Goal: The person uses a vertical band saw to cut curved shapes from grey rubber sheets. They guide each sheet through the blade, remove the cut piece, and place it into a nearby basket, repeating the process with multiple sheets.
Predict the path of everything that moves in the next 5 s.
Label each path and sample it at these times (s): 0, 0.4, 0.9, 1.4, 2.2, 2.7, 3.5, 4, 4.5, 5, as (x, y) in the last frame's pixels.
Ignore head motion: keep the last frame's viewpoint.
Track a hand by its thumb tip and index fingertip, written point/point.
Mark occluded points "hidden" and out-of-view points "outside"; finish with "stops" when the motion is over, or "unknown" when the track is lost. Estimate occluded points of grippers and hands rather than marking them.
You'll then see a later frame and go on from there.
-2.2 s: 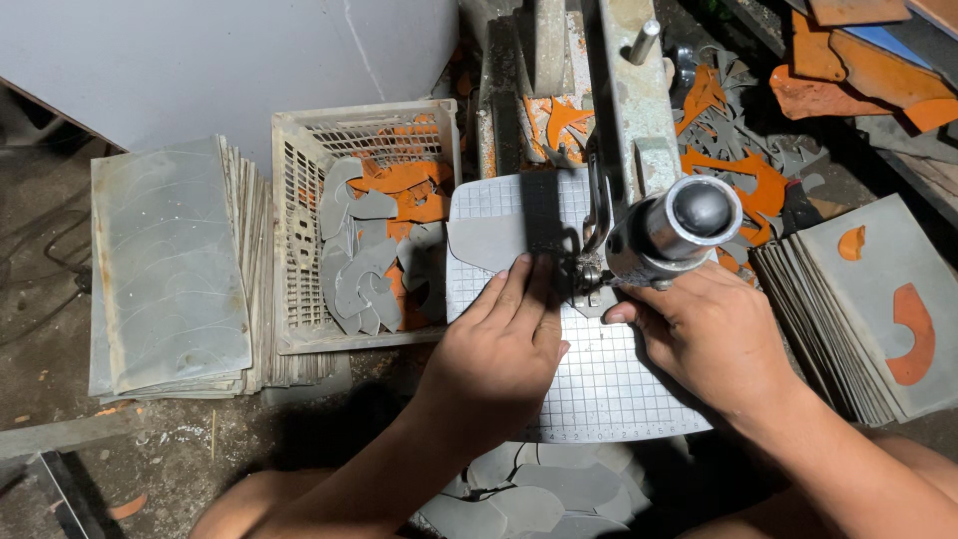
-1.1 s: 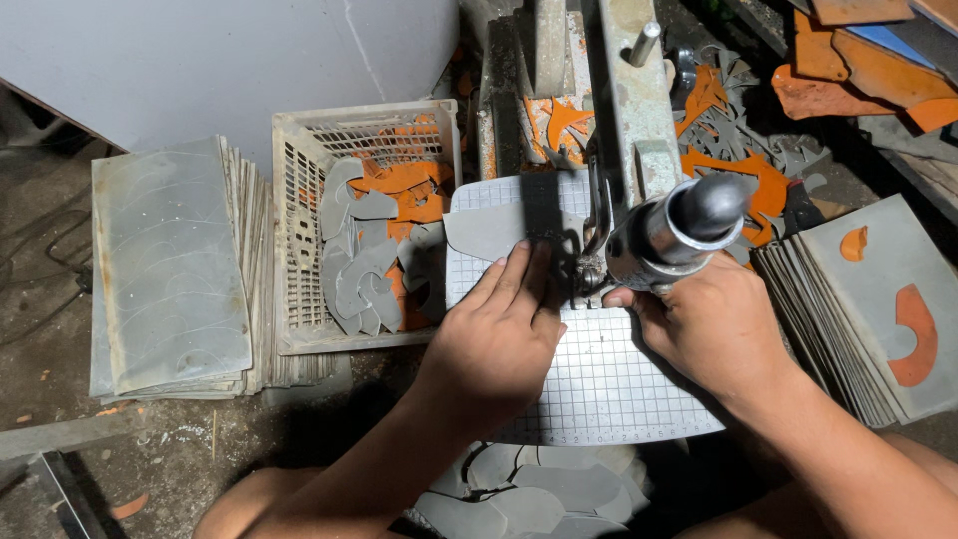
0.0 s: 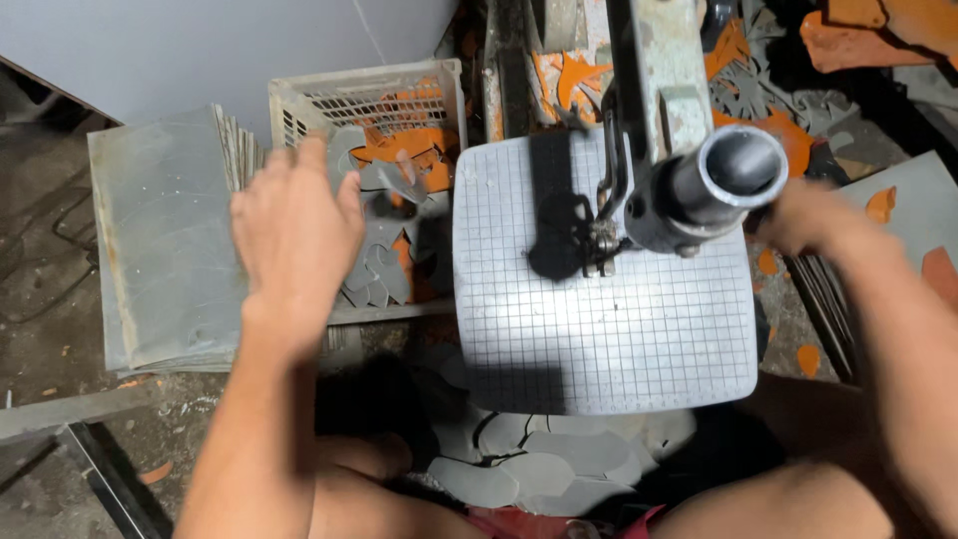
grey curved rubber piece: hidden hidden hidden (788, 515) (586, 313) (575, 307) (577, 301) (594, 295) (607, 289) (611, 282)
left hand: (355, 173)/(319, 136) (387, 211)/(351, 191) (409, 223)/(375, 207) (427, 225)/(396, 208) (544, 359)/(528, 297) (530, 323)/(521, 275) (534, 319)/(519, 271) (558, 331)/(527, 283) (581, 341)/(550, 289) (602, 340)/(567, 291)
right hand: (739, 238)/(750, 223) (620, 427)/(606, 377) (632, 406)/(633, 388) (813, 477)/(762, 435) (667, 366)/(655, 323) (637, 368)/(637, 328) (640, 359)/(637, 317) (658, 328)/(654, 292) (691, 291)/(676, 258) (683, 257)/(670, 230)

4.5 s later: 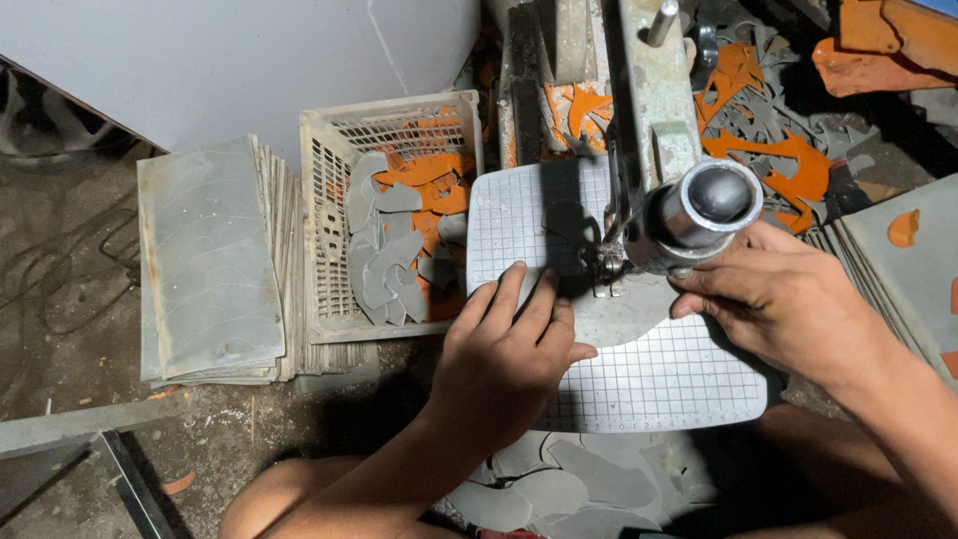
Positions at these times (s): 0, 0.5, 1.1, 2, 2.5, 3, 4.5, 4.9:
grey curved rubber piece: (617, 308) (621, 302) (622, 299) (599, 317) (602, 306) (606, 304) (580, 275) (573, 266)
left hand: (591, 359)/(560, 307) (612, 358)/(576, 310) (626, 343)/(584, 301) (565, 396)/(570, 340) (604, 394)/(589, 346) (631, 399)/(605, 342) (538, 289)/(546, 257) (533, 286)/(543, 246)
right hand: (701, 312)/(685, 279) (693, 278)/(679, 251) (699, 241)/(690, 223) (644, 325)/(649, 288) (646, 303)/(650, 289) (644, 282)/(665, 275) (608, 358)/(636, 319) (627, 347)/(638, 303)

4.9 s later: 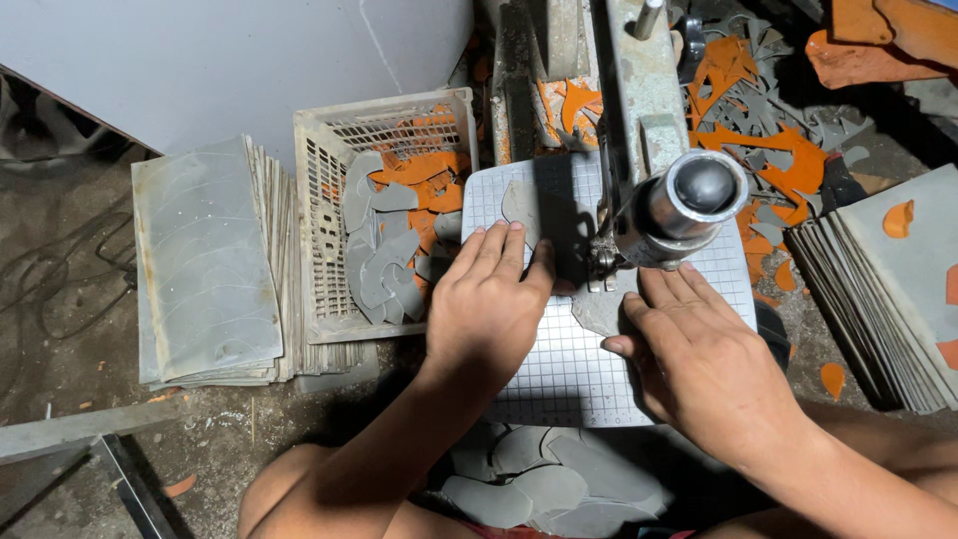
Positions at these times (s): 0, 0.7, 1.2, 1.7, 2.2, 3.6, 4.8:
grey curved rubber piece: (569, 262) (550, 251) (544, 248) (534, 229) (528, 220) (359, 238) (359, 238)
left hand: (529, 282)/(538, 242) (533, 281)/(533, 266) (532, 273)/(533, 262) (536, 262)/(531, 250) (529, 251)/(527, 250) (399, 257)/(352, 236) (539, 362)/(537, 313)
right hand: (623, 342)/(634, 297) (640, 323)/(645, 283) (639, 308)/(647, 277) (637, 293)/(660, 278) (649, 282)/(652, 262) (639, 397)/(646, 390) (661, 396)/(641, 354)

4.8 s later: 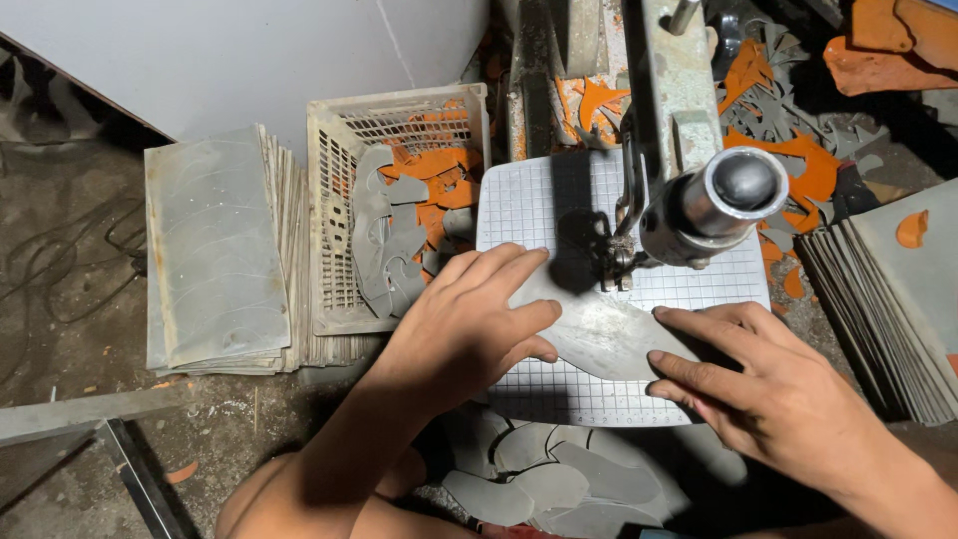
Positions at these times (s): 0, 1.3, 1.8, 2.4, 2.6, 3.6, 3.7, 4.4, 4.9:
grey curved rubber piece: (602, 329) (645, 326) (634, 318) (632, 315) (631, 315) (620, 308) (619, 308) (615, 302) (618, 301)
left hand: (549, 360)/(550, 311) (596, 410)/(576, 355) (584, 374)/(572, 328) (590, 374)/(573, 328) (590, 371)/(573, 328) (563, 335)/(562, 301) (561, 331)/(560, 298) (529, 304)/(543, 296) (538, 281)/(547, 253)
right hand: (671, 399)/(653, 356) (707, 361)/(694, 295) (711, 347)/(690, 298) (696, 338)/(690, 288) (689, 336)/(692, 286) (705, 341)/(686, 287) (698, 345)/(684, 293) (668, 343)/(680, 297) (645, 344)/(676, 301)

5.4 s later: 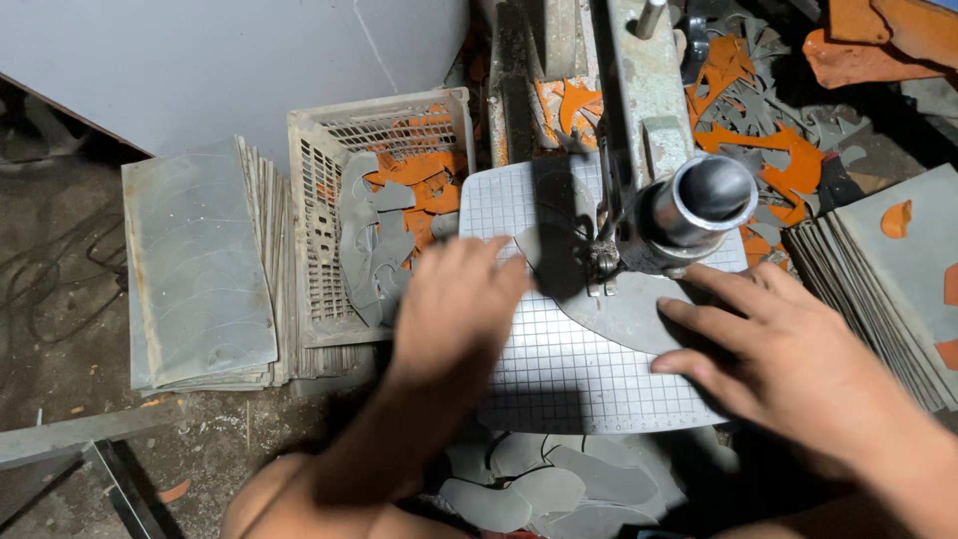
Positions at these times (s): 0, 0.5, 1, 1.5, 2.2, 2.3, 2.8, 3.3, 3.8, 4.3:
grey curved rubber piece: (614, 304) (612, 300) (609, 300) (611, 295) (605, 292) (604, 291) (602, 288) (601, 284) (598, 282) (602, 276)
left hand: (518, 285)/(518, 267) (601, 359)/(553, 292) (591, 326)/(545, 301) (589, 321)/(544, 292) (605, 376)/(566, 289) (601, 374)/(565, 286) (590, 362)/(550, 299) (578, 351)/(557, 281) (583, 344)/(547, 291) (644, 366)/(571, 317)
right hand: (660, 370)/(665, 306) (704, 374)/(680, 334) (657, 376)/(659, 337) (681, 406)/(653, 338) (642, 396)/(647, 334) (634, 394)/(643, 332) (624, 388)/(634, 332) (610, 380)/(626, 327) (618, 384)/(632, 313) (655, 341)/(642, 270)

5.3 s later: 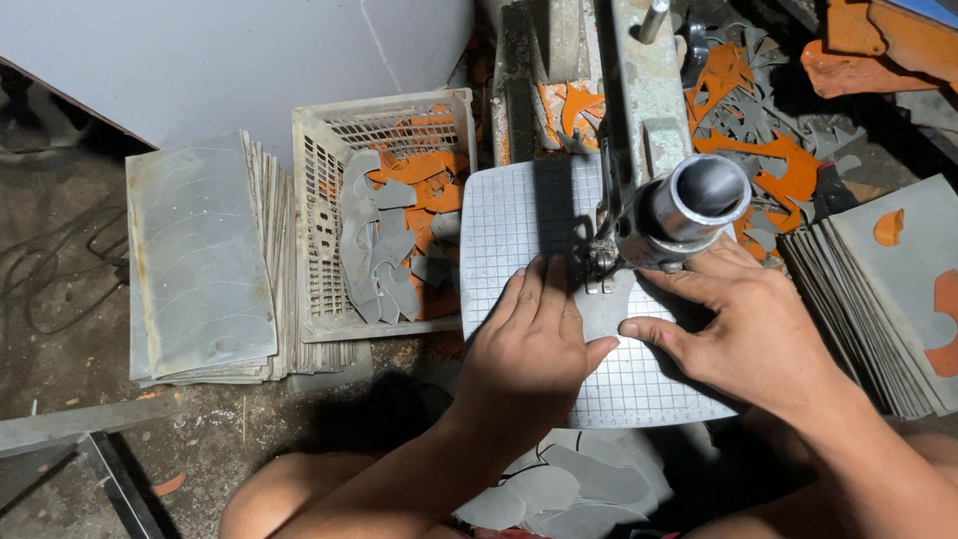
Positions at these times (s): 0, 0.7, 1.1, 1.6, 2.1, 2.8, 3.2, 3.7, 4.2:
grey curved rubber piece: (599, 266) (595, 257) (593, 249) (589, 240) (586, 234) (585, 220) (585, 213) (583, 202) (579, 181)
left hand: (612, 351)/(562, 282) (598, 336)/(562, 272) (591, 328)/(561, 276) (586, 319)/(553, 277) (584, 307)/(560, 270) (563, 282)/(578, 235) (543, 278)/(581, 240) (537, 262)/(581, 225) (532, 232)/(565, 210)
right hand: (631, 332)/(644, 269) (616, 324)/(649, 267) (612, 316)/(647, 271) (609, 311)/(644, 271) (632, 298)/(653, 276) (663, 280)/(698, 281) (668, 272)/(691, 268) (675, 252)/(696, 252) (664, 240)/(665, 226)

